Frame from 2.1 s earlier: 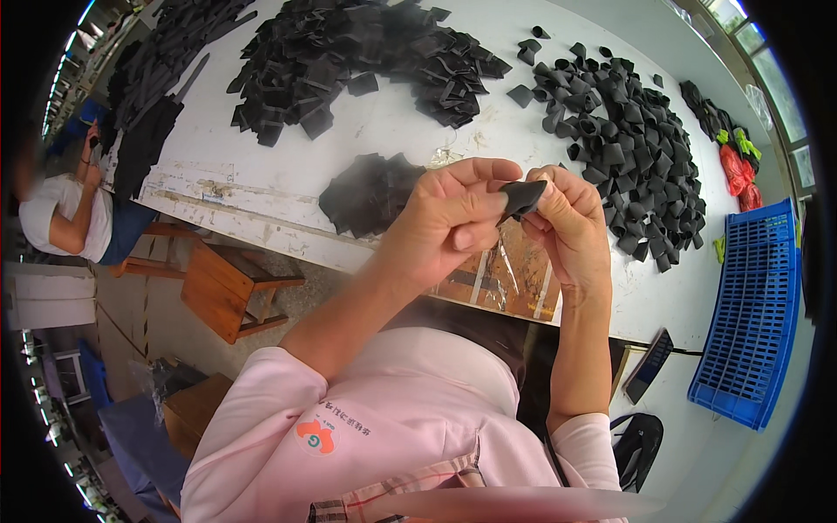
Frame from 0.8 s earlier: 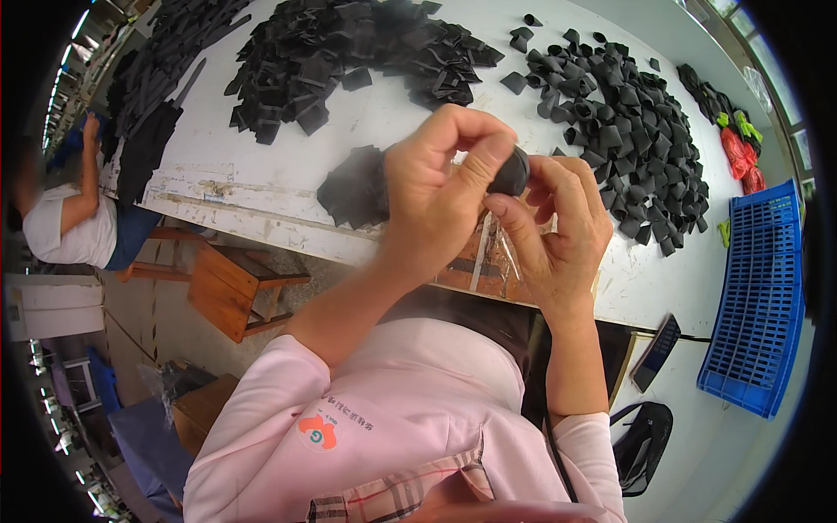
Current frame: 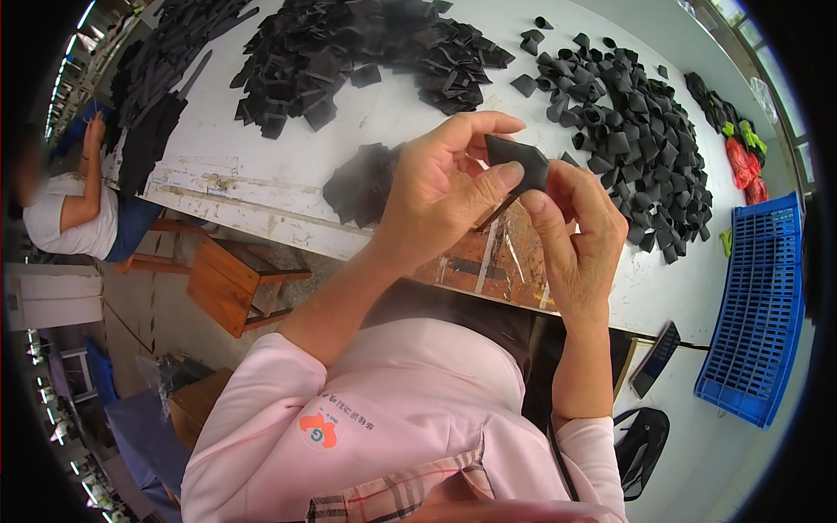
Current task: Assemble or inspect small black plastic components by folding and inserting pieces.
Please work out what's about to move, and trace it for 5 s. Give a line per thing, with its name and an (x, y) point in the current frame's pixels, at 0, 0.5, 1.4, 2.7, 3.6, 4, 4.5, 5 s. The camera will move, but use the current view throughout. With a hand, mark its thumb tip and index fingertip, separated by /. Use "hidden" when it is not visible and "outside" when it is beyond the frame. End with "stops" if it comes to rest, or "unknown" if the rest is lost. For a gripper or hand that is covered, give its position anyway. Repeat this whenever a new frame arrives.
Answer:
small black fabric sleeve: hidden hidden hidden (424, 169) (504, 237) (501, 243) (499, 244) (486, 252)
left hand: (517, 169)/(521, 137) (513, 174)/(511, 166) (524, 172)/(520, 169) (428, 173)/(416, 175) (493, 249)/(494, 245) (491, 244)/(492, 245) (492, 249)/(495, 248) (477, 240)/(474, 239)
right hand: (528, 190)/(539, 177) (529, 178)/(531, 175) (529, 188)/(534, 186) (539, 220)/(521, 234) (520, 222)/(508, 230) (516, 221)/(503, 231) (510, 223)/(499, 240) (485, 246)/(495, 234)

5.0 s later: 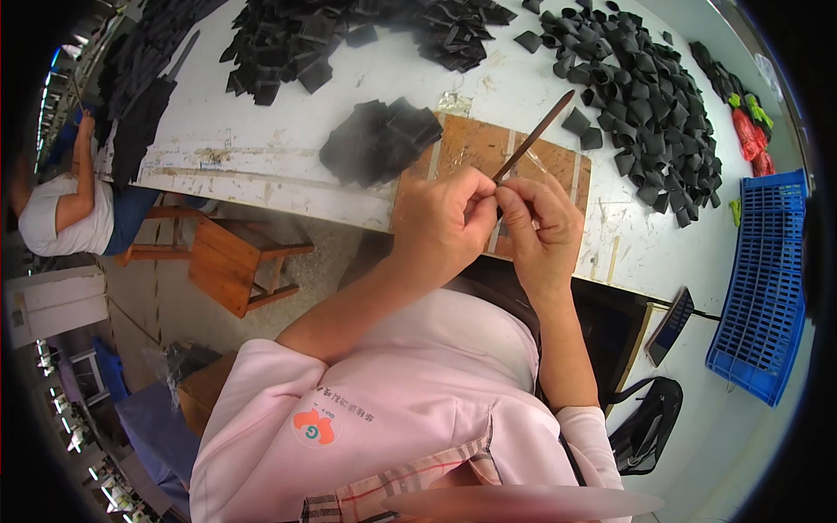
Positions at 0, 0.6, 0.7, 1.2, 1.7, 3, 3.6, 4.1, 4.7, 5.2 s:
small black fabric sleeve: (498, 207) (508, 188) (517, 181) (538, 119) (543, 130) (537, 119) hidden hidden hidden hidden
left hand: (489, 194)/(485, 193) (491, 186)/(491, 175) (492, 171)/(496, 161) (500, 104)/(510, 95) (525, 100)/(520, 66) (506, 104)/(517, 104) (458, 154)/(455, 141) (409, 133)/(407, 134) (504, 183)/(503, 181) (497, 173)/(493, 154)
right hand: (497, 200)/(507, 187) (531, 182)/(523, 194) (542, 168)/(534, 193) (567, 91)/(553, 125) (570, 106)/(568, 120) (547, 130)/(560, 138) (673, 95)/(643, 95) (558, 193)/(545, 209) (514, 188)/(520, 178) (525, 185)/(531, 178)

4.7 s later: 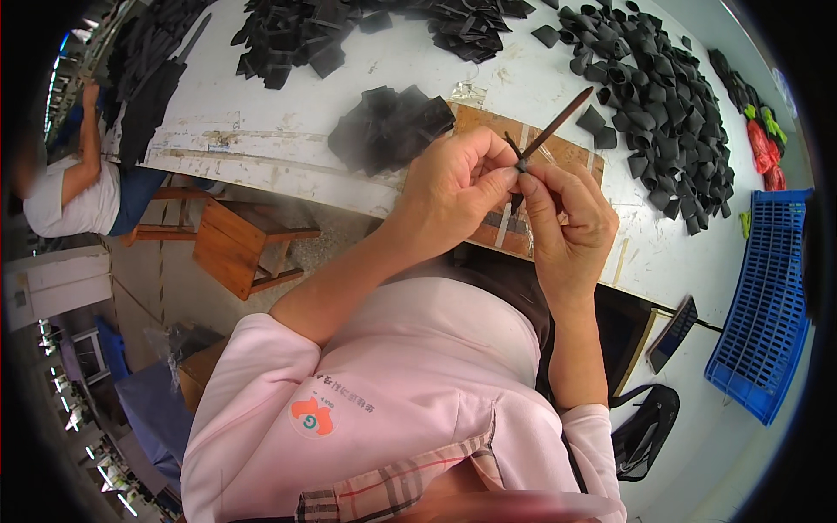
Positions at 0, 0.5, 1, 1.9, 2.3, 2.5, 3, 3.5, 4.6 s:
small black fabric sleeve: (519, 175) (523, 181) (534, 175) (567, 122) (572, 122) (576, 129) (553, 87) (560, 108) (563, 109)
left hand: (517, 178)/(516, 175) (511, 167)/(507, 147) (512, 159)/(518, 153) (546, 103)/(549, 86) (573, 100)/(571, 88) (581, 99)/(581, 88) (518, 41)/(527, 46) (531, 79)/(529, 82) (554, 102)/(545, 102)
right hand: (527, 183)/(534, 173) (538, 181)/(545, 174) (561, 164)/(553, 180) (584, 103)/(577, 134) (539, 145)/(582, 115) (534, 148)/(577, 112) (555, 122)/(584, 105) (570, 127)/(579, 127) (561, 127)/(568, 124)

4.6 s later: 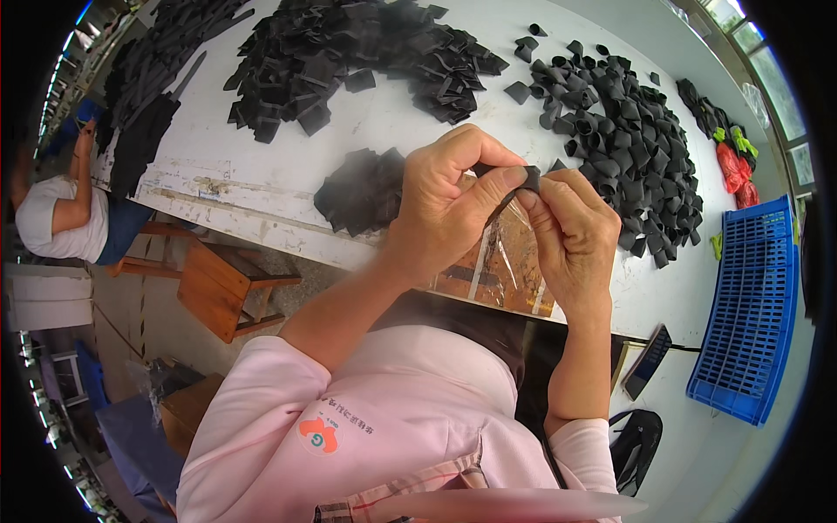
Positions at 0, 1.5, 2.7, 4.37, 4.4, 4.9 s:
small black fabric sleeve: hidden hidden (486, 248) (422, 205) (424, 203) (430, 194)
small black fabric sleeve: hidden hidden hidden (395, 219) (394, 215) (439, 262)
left hand: (517, 175)/(509, 175) (425, 201)/(418, 184) (462, 246)/(475, 242) (384, 225)/(385, 223) (383, 222)/(383, 220) (439, 253)/(434, 255)
right hand: (523, 195)/(530, 191) (621, 197)/(598, 184) (502, 238)/(488, 244) (435, 207)/(423, 222) (436, 203)/(423, 219) (437, 254)/(444, 242)

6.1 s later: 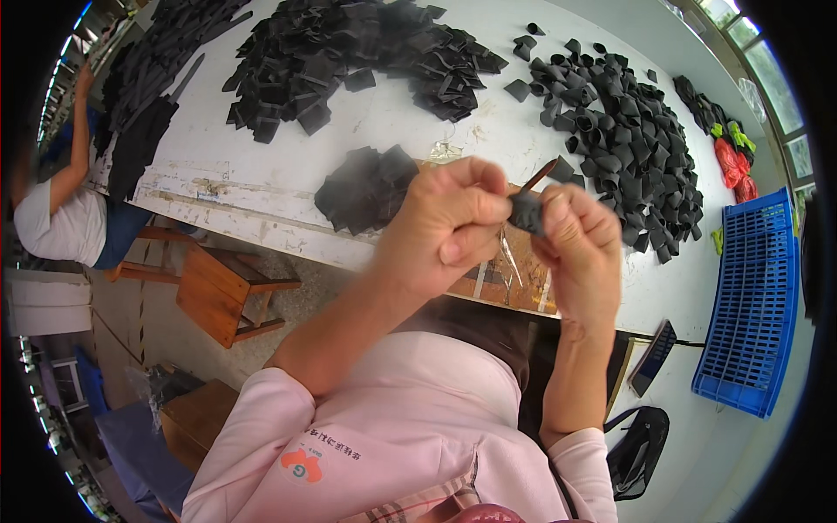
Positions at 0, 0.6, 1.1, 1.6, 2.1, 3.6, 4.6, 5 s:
small black fabric sleeve: (526, 212) (529, 183) (533, 181) (547, 175) (540, 176) (561, 174) hidden hidden
left hand: (495, 202)/(506, 186) (507, 167)/(510, 161) (511, 168)/(513, 153) (526, 155)/(535, 147) (517, 169)/(526, 154) (535, 173)/(549, 165) (456, 202)/(457, 192) (479, 282)/(486, 276)
right hand: (556, 192)/(544, 223) (550, 159)/(536, 183) (547, 156)/(531, 189) (521, 202)/(544, 168) (533, 194)/(542, 188) (542, 191)/(544, 182) (536, 230)/(518, 243) (506, 241)/(489, 250)

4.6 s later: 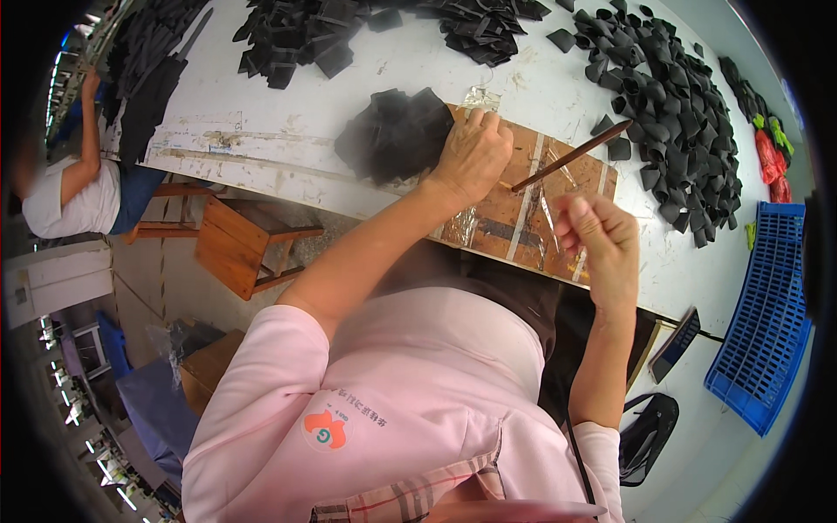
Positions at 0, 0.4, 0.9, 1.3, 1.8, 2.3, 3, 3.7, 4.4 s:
small black fabric sleeve: hidden (522, 222) (543, 253) (533, 264) (543, 211) (556, 198) (591, 138) (586, 114) (577, 128)
left hand: (493, 152)/(495, 141) (516, 243)/(525, 237) (533, 228)/(538, 232) (526, 246)/(526, 241) (527, 207)/(528, 204) (537, 189)/(547, 177) (570, 111)/(576, 102) (563, 87)/(577, 73) (541, 101)/(554, 95)
right hand: (583, 194)/(561, 204) (548, 201)/(528, 208) (558, 232)/(549, 237) (540, 245)/(534, 246) (542, 224)/(546, 218) (578, 209)/(569, 208) (611, 120)/(592, 152) (583, 148)/(605, 130) (596, 151)/(604, 149)

